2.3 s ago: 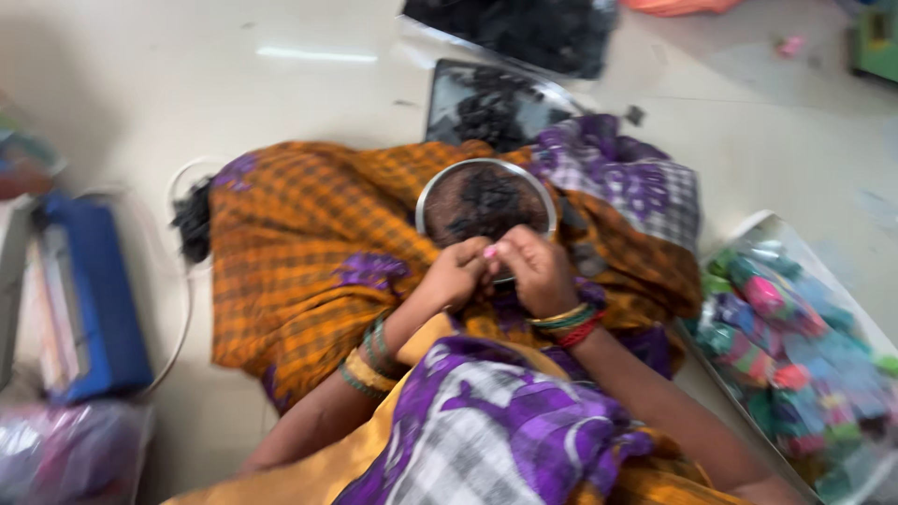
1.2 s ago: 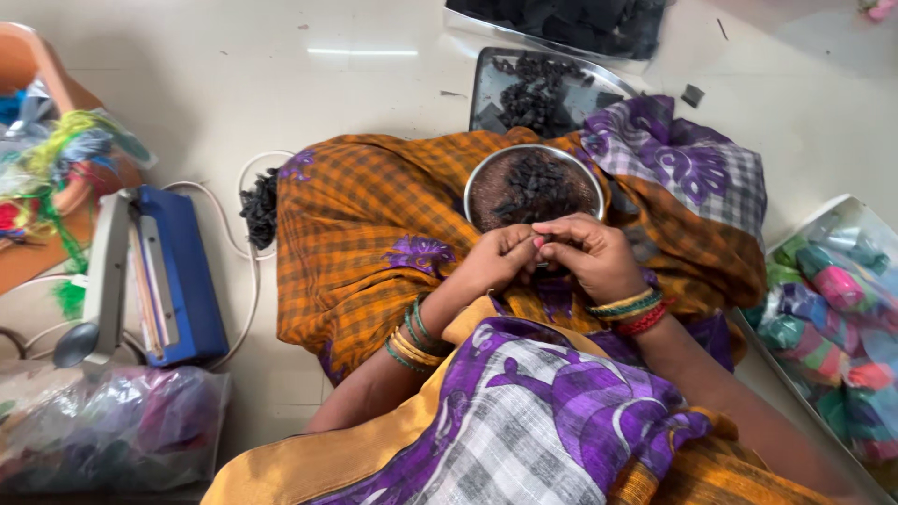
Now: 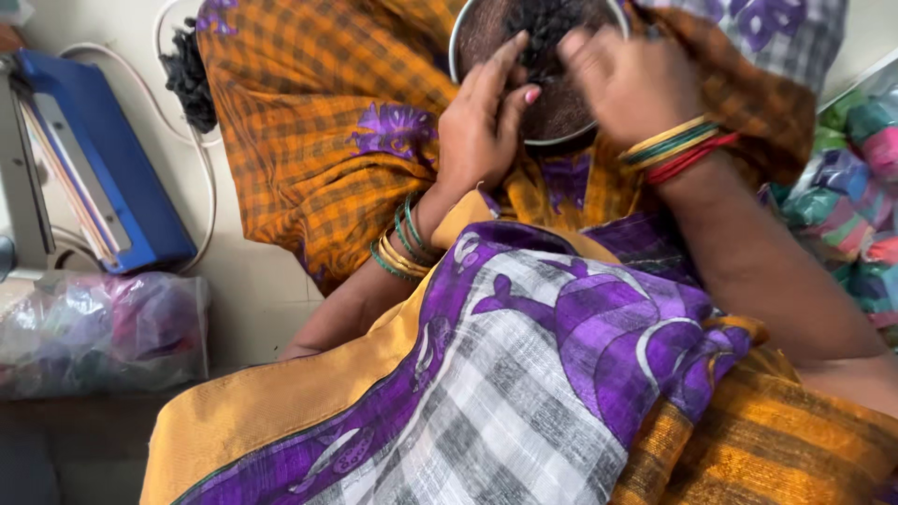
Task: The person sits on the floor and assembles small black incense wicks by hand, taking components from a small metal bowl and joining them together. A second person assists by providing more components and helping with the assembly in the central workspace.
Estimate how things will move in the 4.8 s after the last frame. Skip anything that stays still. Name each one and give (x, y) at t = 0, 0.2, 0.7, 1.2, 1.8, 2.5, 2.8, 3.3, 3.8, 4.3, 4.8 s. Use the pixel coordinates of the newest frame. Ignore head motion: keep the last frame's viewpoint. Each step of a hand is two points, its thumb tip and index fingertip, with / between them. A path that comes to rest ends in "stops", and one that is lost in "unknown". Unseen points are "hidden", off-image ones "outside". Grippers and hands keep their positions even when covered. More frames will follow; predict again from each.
left hand: (528, 101)/(522, 64) (394, 42)/(384, 62) (234, 91)/(204, 68) outside (527, 160)/(514, 100) (533, 120)/(522, 30) (527, 99)/(516, 8) (550, 98)/outside (497, 12)/outside (497, 41)/(495, 30) (487, 36)/(485, 35)
right hand: (570, 43)/(592, 64) outside (674, 182)/(656, 189) (623, 180)/(617, 185) (656, 205)/(650, 207) (683, 172)/(677, 169) (708, 162)/(703, 159) (727, 161)/(724, 156) outside (569, 6)/outside outside

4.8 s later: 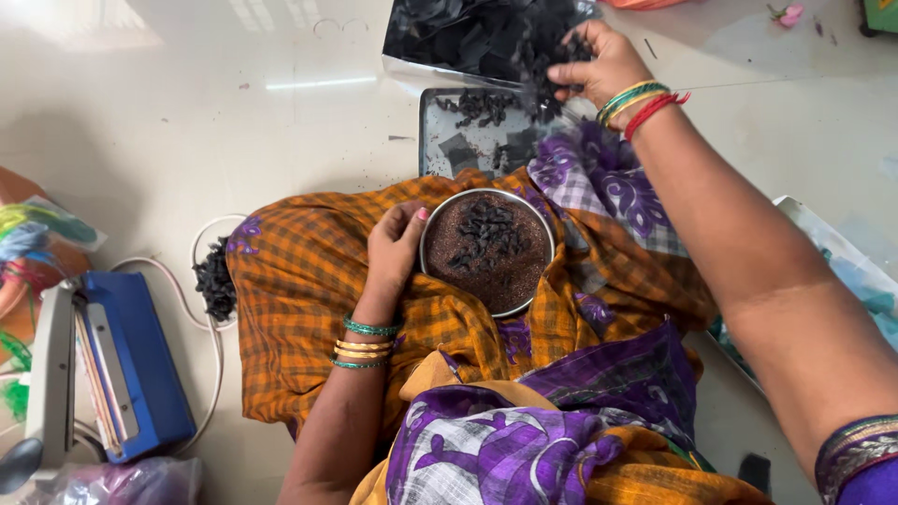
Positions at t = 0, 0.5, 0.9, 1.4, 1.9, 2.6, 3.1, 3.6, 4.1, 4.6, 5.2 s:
bunch of strung black wicks: (547, 59) (516, 125) (372, 356) (317, 322) (293, 378) (355, 331) (350, 341) (374, 340) (327, 370) (311, 376) (301, 383)
left hand: (422, 211)/(422, 207) (403, 173)/(451, 183) (351, 237)/(412, 227) (303, 250)/(306, 229) (330, 304)/(329, 261) (402, 247)/(405, 251) (409, 256)/(407, 258) (464, 340)/(468, 335) (419, 263)/(419, 262) (426, 282)/(423, 274) (428, 280)/(425, 277)
right hand: (556, 70)/(565, 45) (566, 26)/outside (409, 356)/(378, 356) (502, 277)/(492, 284) (478, 265)/(459, 265) (623, 159)/(623, 155) (725, 226)/(721, 231) (499, 275)/(491, 273) (498, 221)/(487, 212) (441, 283)/(446, 278) (472, 268)/(466, 273)

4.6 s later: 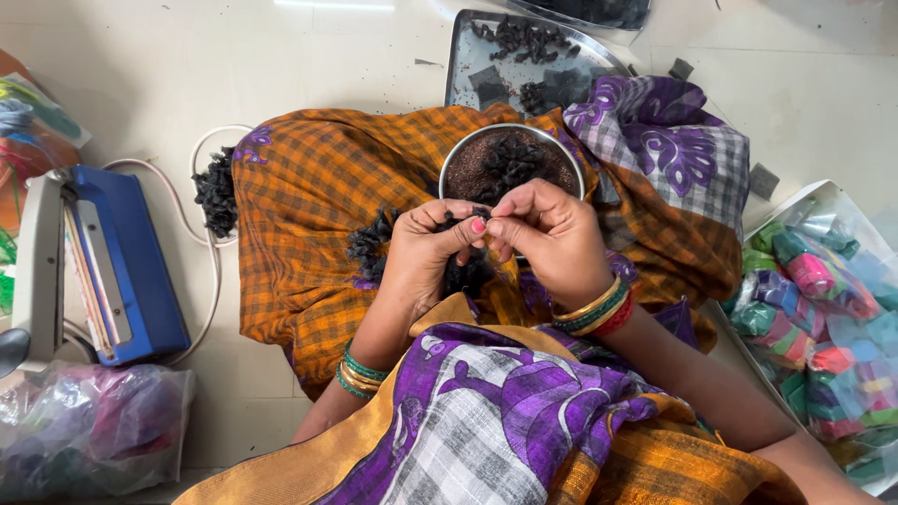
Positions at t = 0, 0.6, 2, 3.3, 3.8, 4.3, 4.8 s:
left hand: (479, 222)/(476, 214) (482, 219)/(479, 217) (492, 228)/(488, 219) (475, 218)/(476, 209) (466, 217)/(458, 207) (477, 222)/(474, 213) (464, 217)/(468, 214)
right hand: (497, 223)/(503, 217) (529, 212)/(522, 216) (591, 204)/(584, 199) (543, 256)/(513, 224) (560, 296)/(522, 288) (514, 258)/(484, 196) (535, 268)/(497, 232)

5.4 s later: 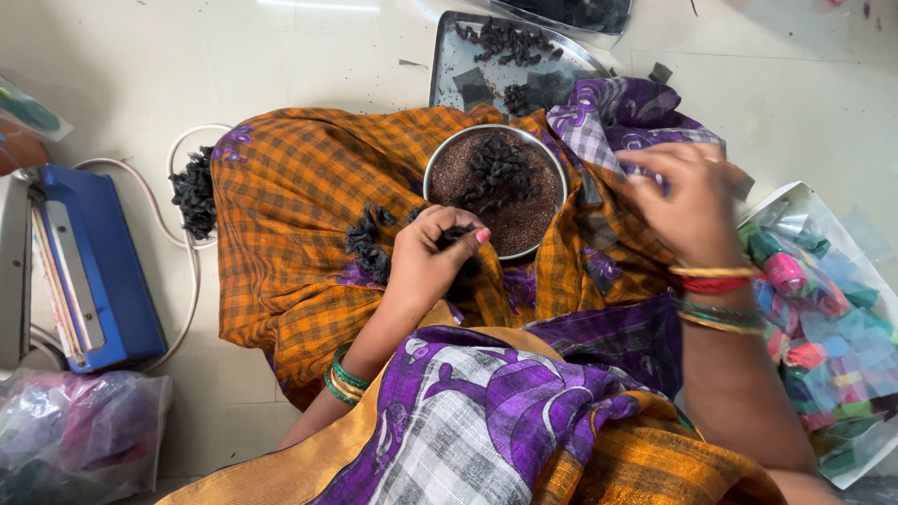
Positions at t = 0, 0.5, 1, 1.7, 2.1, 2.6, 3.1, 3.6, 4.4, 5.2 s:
left hand: (482, 232)/(476, 227) (473, 217)/(477, 221) (470, 212)/(475, 211) (474, 220)/(479, 217) (474, 211)/(474, 210) (490, 225)/(480, 220) (504, 241)/(504, 242) (487, 236)/(474, 227) (453, 218)/(456, 213) (475, 230)/(463, 220)
right hand: (639, 181)/(623, 164) (546, 189)/(545, 179) (546, 193)/(530, 177) (509, 233)/(509, 197) (526, 227)/(520, 232) (538, 213)/(531, 219) (537, 205)/(532, 209) (571, 273)/(540, 214) (558, 263)/(530, 217) (498, 274)/(493, 176)

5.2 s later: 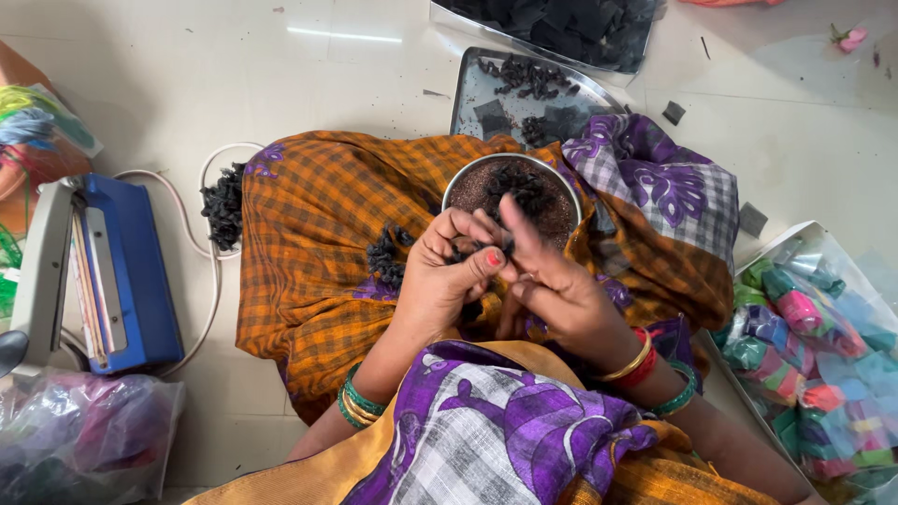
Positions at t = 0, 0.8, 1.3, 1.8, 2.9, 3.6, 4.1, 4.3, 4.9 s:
left hand: (494, 249)/(482, 239) (485, 237)/(489, 233) (485, 244)/(481, 250) (460, 222)/(464, 224) (484, 238)/(482, 234) (499, 247)/(494, 245) (502, 262)/(503, 261) (502, 260)/(497, 252) (497, 256)/(485, 247)
right hand: (515, 292)/(514, 198) (701, 236)/(710, 239) (521, 231)/(516, 224) (527, 209)/(534, 196) (531, 259)/(529, 262) (539, 231)/(538, 234) (531, 219)/(532, 222) (607, 229)/(595, 194) (528, 298)/(508, 231)

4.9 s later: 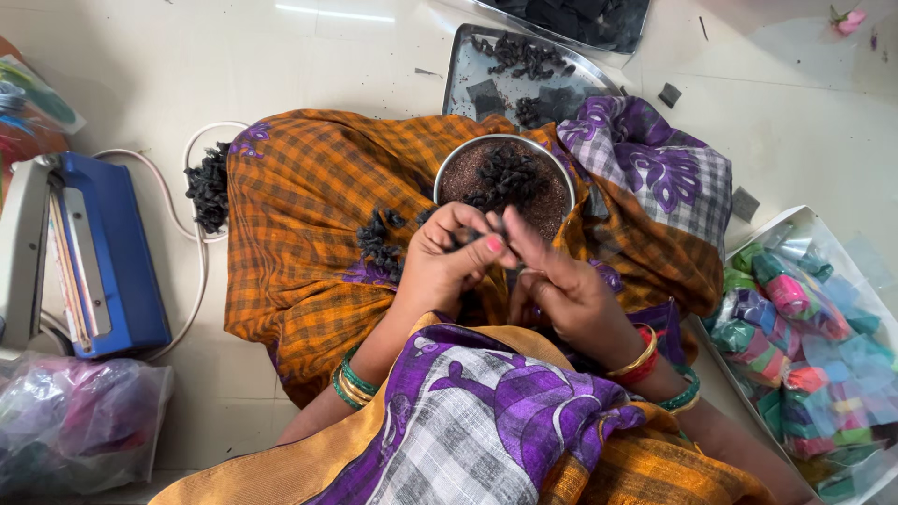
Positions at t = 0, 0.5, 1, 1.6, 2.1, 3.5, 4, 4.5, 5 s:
bunch of strung black wicks: (417, 247) (421, 248) (421, 248) (433, 255) (437, 247) (428, 249) (433, 247) stops
left hand: (496, 239)/(484, 230) (474, 227)/(477, 217) (508, 250)/(504, 244) (476, 227)/(480, 221) (516, 272)/(507, 267) (486, 225)/(490, 222) (503, 246)/(504, 240) (505, 248)/(506, 245) (510, 247)/(510, 245)
right hand: (527, 282)/(508, 214) (652, 216)/(662, 150) (525, 270)/(529, 183) (700, 219)/(700, 224) (556, 216)/(545, 205) (552, 251)/(540, 231) (523, 265)/(500, 231) (554, 266)/(533, 261) (530, 280)/(522, 282)

